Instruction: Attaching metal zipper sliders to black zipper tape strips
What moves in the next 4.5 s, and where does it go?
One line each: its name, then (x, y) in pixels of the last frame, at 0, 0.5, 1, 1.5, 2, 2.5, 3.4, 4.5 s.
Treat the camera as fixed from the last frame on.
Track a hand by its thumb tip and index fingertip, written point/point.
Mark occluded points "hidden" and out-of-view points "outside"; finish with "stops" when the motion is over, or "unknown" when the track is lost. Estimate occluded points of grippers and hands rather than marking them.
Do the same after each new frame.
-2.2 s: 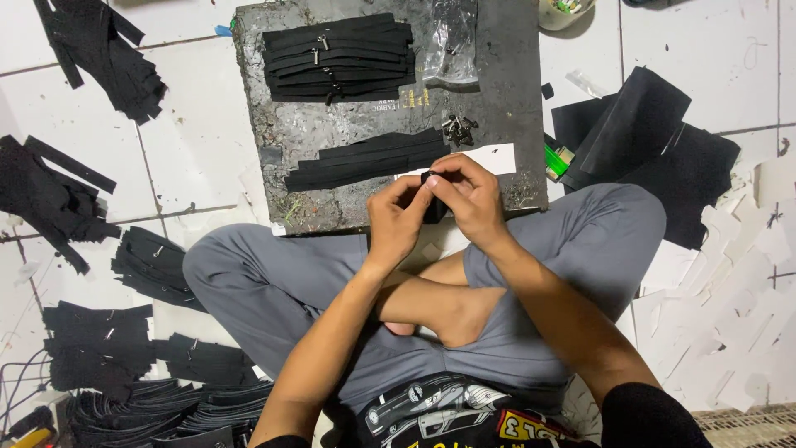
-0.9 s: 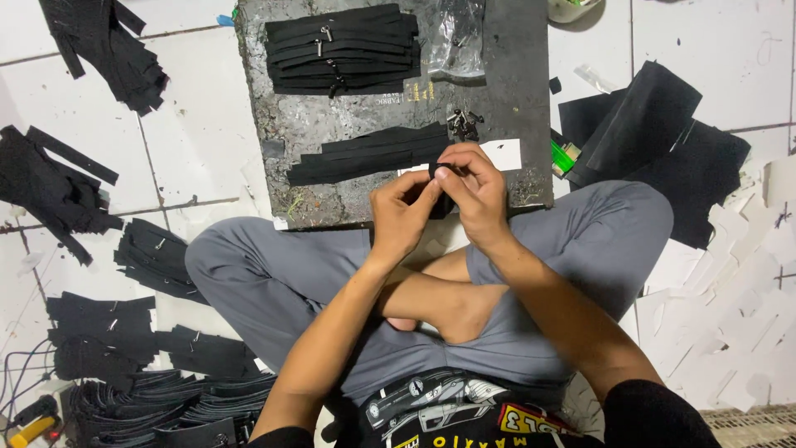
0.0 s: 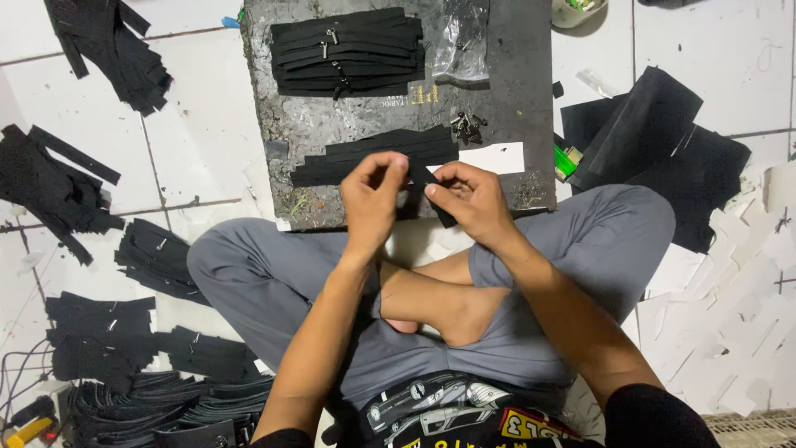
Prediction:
black zipper tape strip: (420, 184) (418, 178) (414, 172) (401, 165) (389, 159) (339, 67) hidden hidden
black zipper tape strip: hidden hidden hidden hidden hidden hidden (386, 143) (447, 188)
left hand: (404, 163)/(407, 160) (395, 160)/(394, 155) (393, 156)/(394, 155) (372, 155)/(374, 155) (334, 148)/(340, 151) (278, 66)/(262, 60) (361, 152)/(358, 138) (438, 191)/(439, 181)
right hand: (430, 191)/(432, 183) (435, 192)/(432, 175) (430, 184)/(428, 180) (421, 179)/(416, 172) (431, 174)/(425, 156) (405, 60)/(403, 39) (422, 142)/(412, 127) (454, 177)/(453, 172)

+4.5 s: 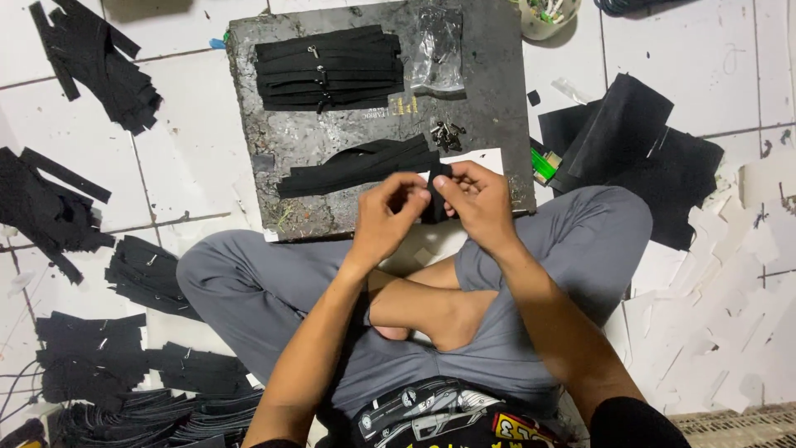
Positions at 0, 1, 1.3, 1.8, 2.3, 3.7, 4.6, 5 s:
black zipper tape strip: (434, 194) (424, 205) (426, 206) (424, 208) (423, 206) (418, 206) stops
metal zipper slider: hidden hidden hidden hidden (453, 148) (430, 179) stops
left hand: (425, 197)/(425, 188) (430, 191)/(428, 187) (435, 193)/(431, 184) (425, 191)/(426, 189) (420, 188)/(422, 188) (410, 184)/(412, 181) (419, 193)/(417, 194) (418, 192)/(416, 193)
right hand: (441, 183)/(440, 179) (438, 186)/(438, 183) (439, 185)/(439, 180) (459, 143)/(460, 135) (458, 160)/(455, 146) (444, 178)/(440, 167) (436, 184)/(433, 173) (437, 185)/(434, 176)

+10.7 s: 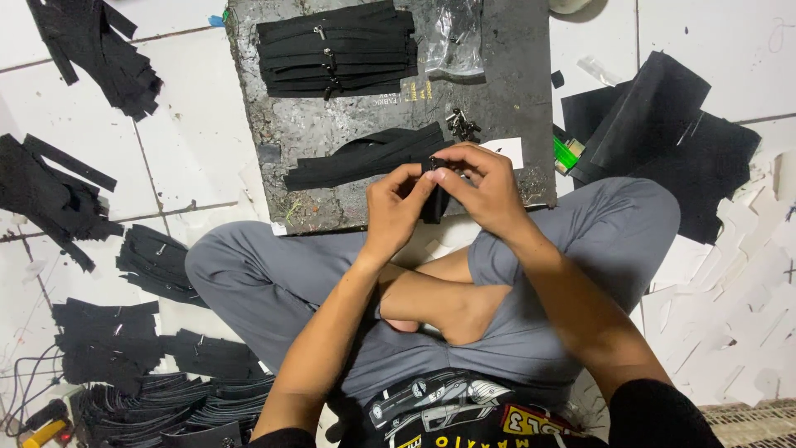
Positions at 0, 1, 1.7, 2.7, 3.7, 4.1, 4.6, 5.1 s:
black zipper tape strip: (433, 199) (435, 200) (435, 200) (427, 194) (409, 166) (396, 157) (321, 66) (325, 76)
metal zipper slider: (433, 162) (435, 163) hidden hidden hidden (396, 160) (318, 68) (322, 77)
left hand: (433, 177)/(437, 178) (433, 177)/(436, 177) (431, 177)/(436, 176) (418, 169)/(420, 167) (385, 153)/(385, 156) (344, 146)/(346, 148) (269, 70)/(241, 43) (263, 115)/(258, 98)
right hand: (436, 174)/(433, 162) (436, 172)/(439, 158) (438, 167)/(437, 162) (429, 181)/(433, 179) (427, 183)/(423, 176) (446, 175)/(441, 149) (398, 43)/(387, 3) (426, 137)/(421, 125)

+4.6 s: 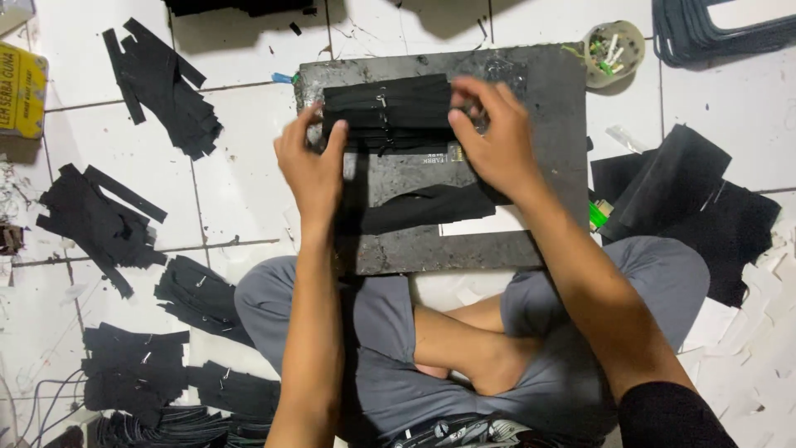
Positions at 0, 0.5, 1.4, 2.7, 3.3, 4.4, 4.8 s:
black zipper tape strip: hidden hidden (442, 222) (457, 229) (499, 213) (470, 253) (470, 251)
left hand: (342, 128)/(321, 105) (333, 165)/(332, 151) (429, 219)/(428, 217) (435, 207)/(436, 205) (445, 253)/(442, 248) (471, 230)/(469, 238) (467, 226)/(467, 227)
right hand: (456, 114)/(452, 83) (472, 192)/(468, 182) (459, 224)/(459, 218) (470, 259)/(462, 236) (541, 196)/(540, 193) (478, 239)/(478, 233) (483, 229)/(484, 226)

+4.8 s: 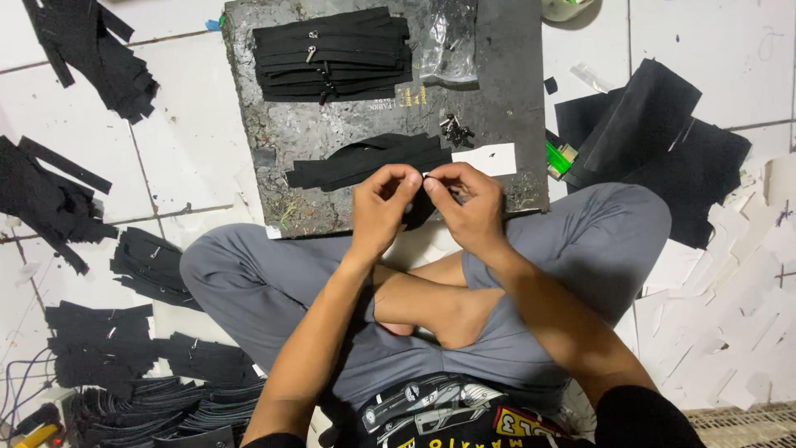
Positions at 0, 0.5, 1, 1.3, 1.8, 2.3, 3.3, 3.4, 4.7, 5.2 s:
metal zipper slider: hidden hidden (458, 149) (458, 165) (432, 175) (425, 179) hidden hidden (420, 179) (419, 178)
left hand: (415, 179)/(417, 180) (431, 190)/(428, 187) (426, 186)/(423, 184) (417, 181)/(417, 178) (410, 183)/(408, 180) (416, 187)/(414, 183) stops
right hand: (431, 182)/(432, 179) (444, 177)/(439, 176) (460, 153)/(464, 152) (466, 165)/(469, 160) (445, 171)/(439, 163) (434, 180)/(431, 172) (432, 178)/(427, 171) (429, 177)/(424, 167) (429, 178)/(420, 176) (431, 177)/(421, 176)

